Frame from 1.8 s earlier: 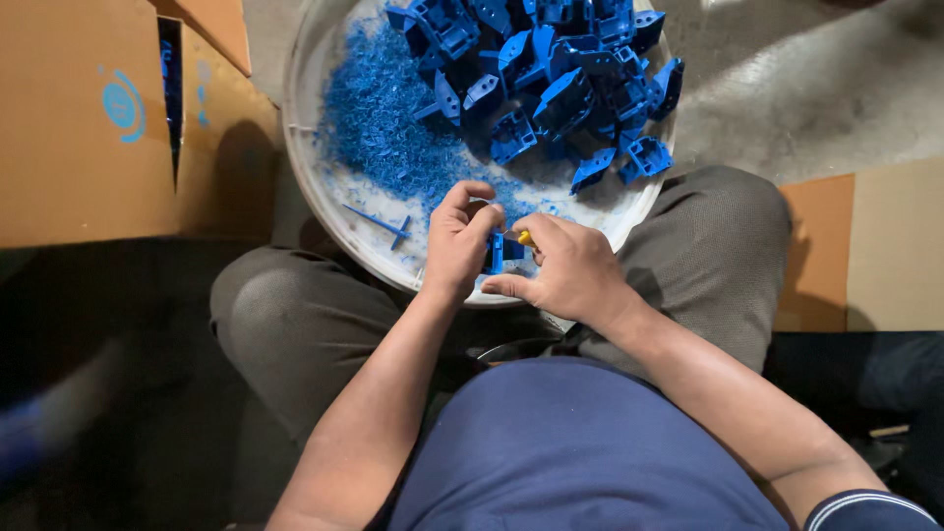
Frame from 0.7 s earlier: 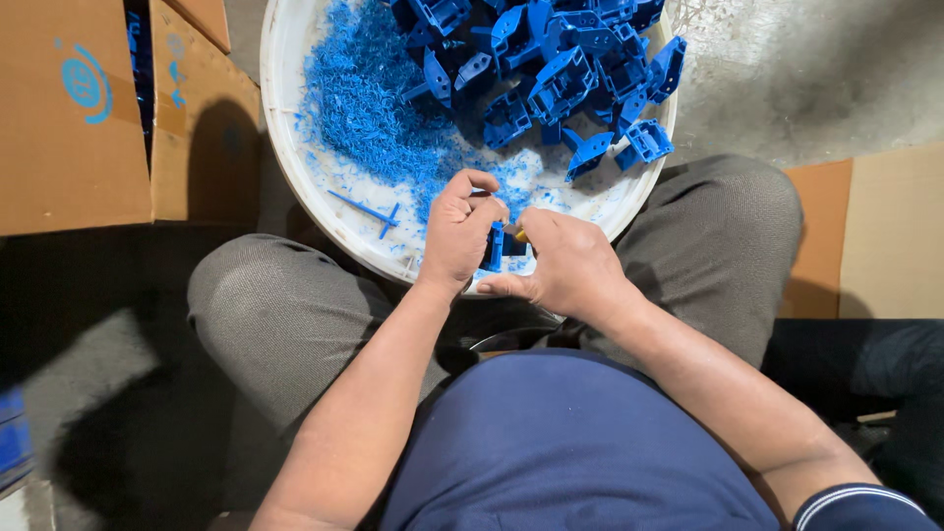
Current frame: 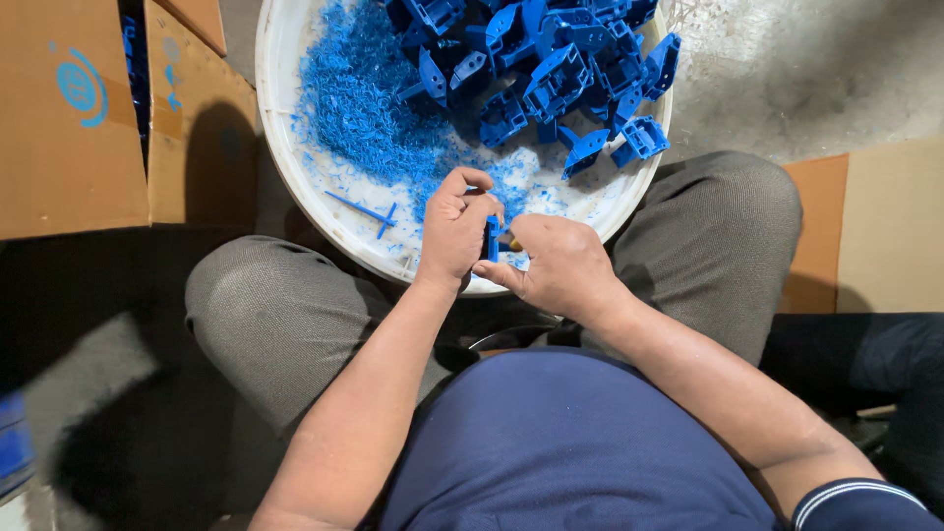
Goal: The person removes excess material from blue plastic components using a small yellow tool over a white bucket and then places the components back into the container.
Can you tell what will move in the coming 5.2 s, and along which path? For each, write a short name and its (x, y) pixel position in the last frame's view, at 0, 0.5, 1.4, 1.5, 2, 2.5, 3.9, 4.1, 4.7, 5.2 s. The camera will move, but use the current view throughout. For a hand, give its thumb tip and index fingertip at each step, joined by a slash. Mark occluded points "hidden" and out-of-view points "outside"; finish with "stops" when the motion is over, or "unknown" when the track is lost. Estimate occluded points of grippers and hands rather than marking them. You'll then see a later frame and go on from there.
blue plastic housing component: (493, 239) (495, 241) (493, 239) (493, 239) (495, 237) (490, 221) (503, 228) (503, 228) (485, 219) (494, 204)
yellow-handled trimming knife: (516, 242) (519, 242) (519, 249) (519, 249) (520, 254) (536, 219) (532, 230) (527, 234) (534, 220) (530, 227)
left hand: (494, 202)/(493, 189) (497, 205)/(496, 192) (491, 202)/(488, 190) (491, 202)/(489, 190) (490, 201)/(488, 191) (468, 178)/(484, 191) (490, 186)/(496, 218) (491, 185)/(493, 218) (478, 190)/(483, 200) (489, 219)/(485, 214)
right hand: (476, 271)/(518, 247) (479, 275)/(517, 245) (478, 270)/(524, 253) (478, 271)/(523, 253) (479, 272)/(523, 260) (504, 229)/(525, 221) (489, 267)/(534, 233) (486, 266)/(509, 235) (500, 238)/(532, 229) (493, 241)/(529, 233)

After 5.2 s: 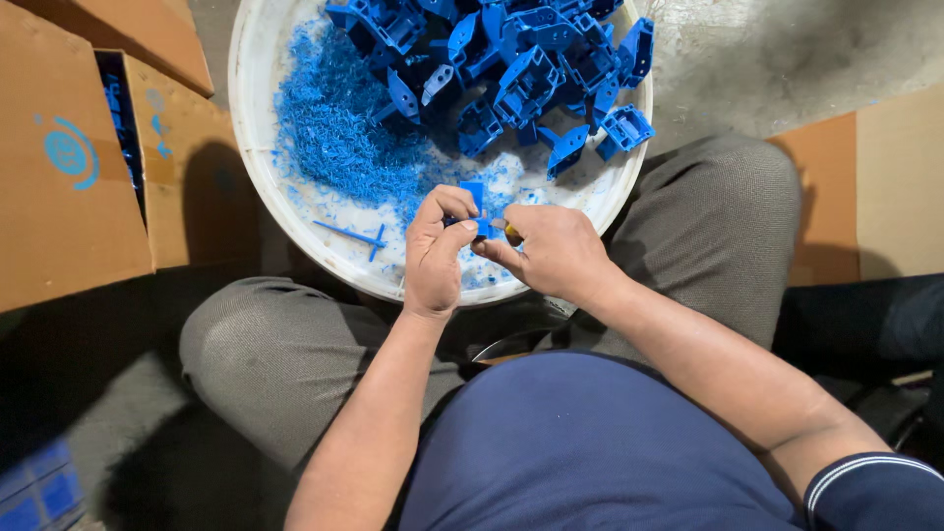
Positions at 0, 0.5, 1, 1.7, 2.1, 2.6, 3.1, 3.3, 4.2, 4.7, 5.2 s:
blue plastic housing component: (472, 214) (473, 213) (458, 240) (464, 239) (465, 239) (466, 236) (464, 236) (466, 228) (473, 239) stops
yellow-handled trimming knife: (512, 232) (515, 237) hidden hidden hidden (544, 234) hidden hidden (503, 232) (498, 240) (502, 241)
left hand: (469, 230)/(465, 225) (478, 226)/(473, 225) (443, 191)/(450, 216) (453, 192)/(450, 224) (453, 192)/(450, 226) (456, 191)/(453, 223) (448, 185)/(458, 206) (472, 193)/(461, 208) (478, 193)/(469, 218) (473, 190)/(468, 214) (472, 187)/(468, 213)
right hand: (475, 251)/(513, 237) (484, 245)/(525, 245) (497, 231)/(490, 245) (479, 255)/(482, 245) (480, 256)/(482, 247) (479, 255)/(483, 243) (507, 216)/(496, 209) (505, 217)/(497, 206) (472, 282)/(499, 230) (466, 282)/(504, 241) (470, 278)/(517, 250)

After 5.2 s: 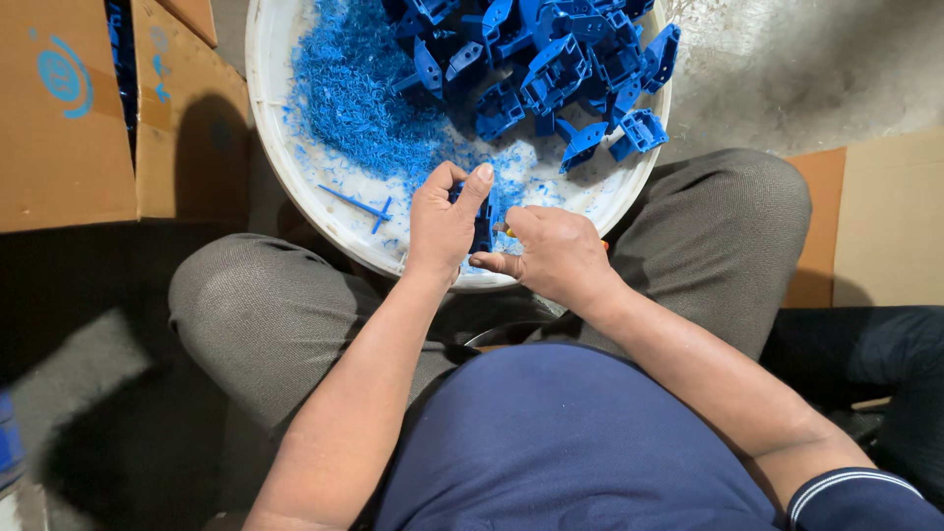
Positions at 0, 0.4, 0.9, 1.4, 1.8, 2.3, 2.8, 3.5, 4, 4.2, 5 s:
blue plastic housing component: (481, 220) (481, 220) (482, 221) (480, 220) (481, 221) (480, 222) (479, 220) (477, 209) (427, 177) (372, 194) (403, 206)
yellow-handled trimming knife: (512, 230) (512, 232) (514, 222) (550, 240) (516, 234) (515, 231) (555, 238) (515, 227) (510, 240) (496, 233) (538, 213)
thin blue cross-shaped plastic stick: (358, 204) (358, 204) (358, 204) (358, 204) (358, 204) (358, 204) (358, 204) (358, 204) (358, 204) (389, 203) (479, 201)
left hand: (489, 171)/(480, 198) (488, 171)/(479, 198) (488, 170)/(480, 197) (484, 172)/(477, 200) (482, 172)/(474, 203) (479, 171)/(474, 201) (477, 169)/(471, 202) (441, 166)/(455, 189) (386, 143)/(400, 161) (326, 158)/(334, 158) (370, 160)/(381, 165)
right hand: (475, 263)/(525, 241) (476, 262)/(521, 238) (477, 262)/(513, 227) (474, 264)/(517, 245) (475, 263)/(518, 237) (477, 263)/(516, 236) (480, 263)/(522, 247) (482, 237)/(518, 241) (487, 248)/(518, 244) (485, 243)/(482, 233) (502, 192)/(497, 189)

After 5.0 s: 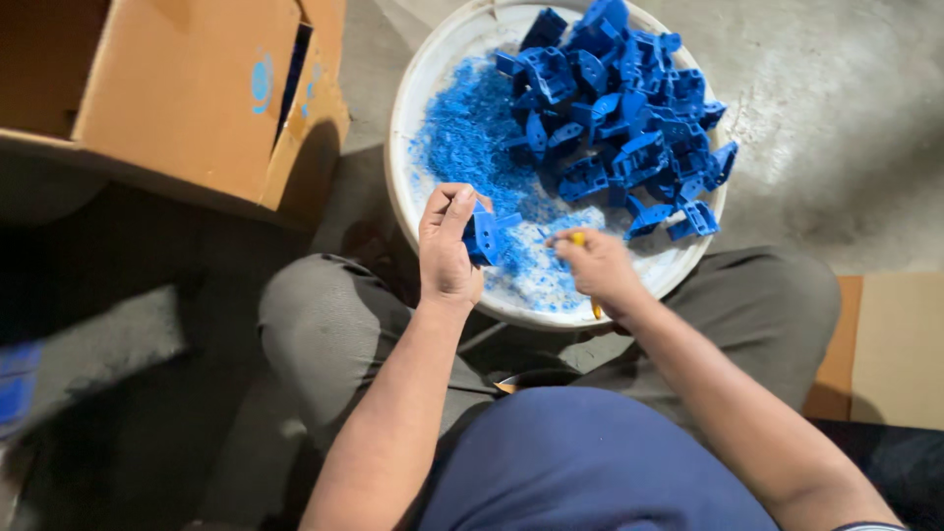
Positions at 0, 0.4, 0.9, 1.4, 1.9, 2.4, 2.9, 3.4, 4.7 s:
blue plastic housing component: (484, 235) (504, 236) (508, 249) (515, 249) (498, 239) (507, 236) (510, 240) (518, 253) (519, 233)
yellow-handled trimming knife: (586, 268) (622, 280) (600, 282) (580, 298) (601, 285) (599, 291) (613, 279) (579, 308) (627, 264)
thin blue cross-shaped plastic stick: (552, 242) (601, 261) (578, 250) (569, 257) (581, 251) (586, 251) (591, 252) (571, 268) (603, 237)
left hand: (467, 192)/(473, 198) (503, 193)/(499, 208) (514, 209)/(509, 221) (533, 216)/(519, 229) (493, 197)/(492, 215) (459, 188)/(501, 210) (444, 194)/(497, 204) (541, 224)/(522, 231) (506, 210)/(505, 217)
right hand: (557, 245)/(552, 242) (595, 272)/(593, 265) (567, 268)/(563, 260) (557, 275)/(552, 267) (575, 269)/(569, 262) (573, 269)/(571, 261) (582, 264)/(575, 262) (556, 287)/(552, 279) (596, 246)/(585, 241)

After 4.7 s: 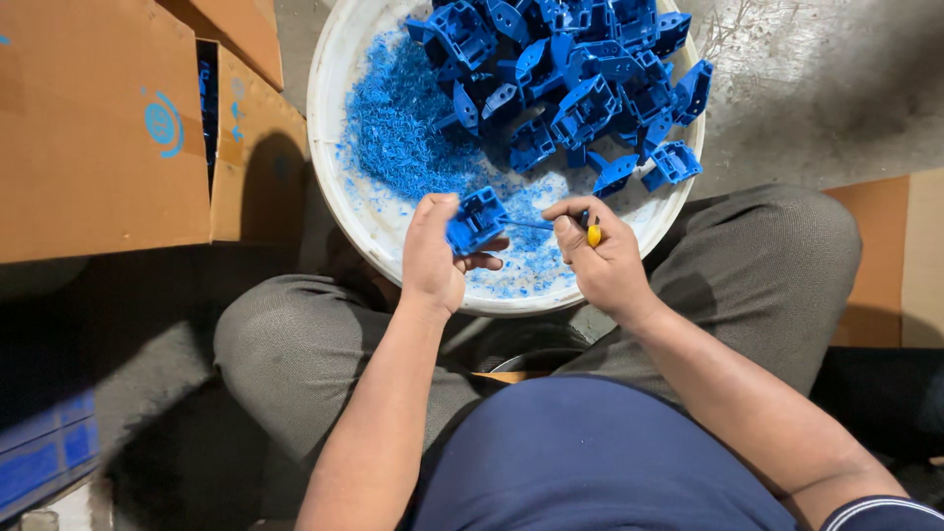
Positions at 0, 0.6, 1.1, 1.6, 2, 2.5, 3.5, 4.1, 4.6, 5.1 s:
blue plastic housing component: (476, 221) (481, 245) (487, 237) (447, 229) (472, 244) (480, 233) (479, 241) (534, 236) (527, 243) (527, 258)
yellow-handled trimming knife: (594, 236) (582, 261) (558, 272) (572, 288) (565, 279) (563, 280) (583, 216) (592, 238) (579, 244) (565, 250)
thin blue cross-shaped plastic stick: (541, 226) (528, 240) (519, 245) (520, 246) (514, 252) (516, 249) hidden (412, 228) stops
left hand: (457, 201)/(459, 207) (474, 201)/(480, 212) (488, 204)/(483, 215) (446, 186)/(453, 202) (462, 197)/(466, 211) (466, 192)/(464, 213) (458, 190)/(461, 222) (522, 204)/(517, 201) (517, 200)/(510, 196) (527, 220)/(519, 216)
right hand: (557, 223)/(546, 218) (544, 243)/(540, 237) (537, 254)/(528, 242) (538, 256)/(535, 247) (527, 260)/(524, 252) (533, 244)/(525, 243) (539, 220)/(526, 201) (554, 246)/(557, 232) (567, 256)/(548, 244) (542, 290)/(549, 249)

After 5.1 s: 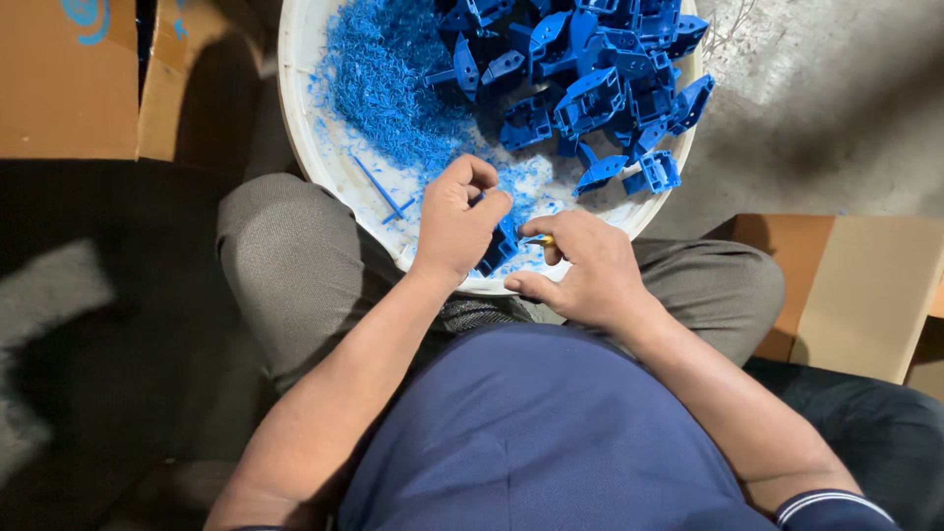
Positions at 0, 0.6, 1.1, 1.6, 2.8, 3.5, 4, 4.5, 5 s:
yellow-handled trimming knife: (543, 239) (536, 245) (530, 246) (532, 270) (542, 242) (536, 247) (569, 260) (547, 243) hidden
left hand: (504, 198)/(496, 192) (508, 203)/(499, 197) (508, 201)/(497, 196) (513, 210)/(499, 200) (508, 202)/(503, 201) (509, 204)/(505, 203) (504, 197)/(499, 199) (488, 192)/(503, 205) (491, 190)/(508, 211)
right hand: (512, 277)/(526, 235) (499, 279)/(532, 246) (494, 287)/(533, 250) (492, 289)/(539, 280) (494, 297)/(531, 241) (494, 289)/(536, 251) (493, 281)/(540, 271) (515, 255)/(537, 248) (503, 267)/(542, 242)

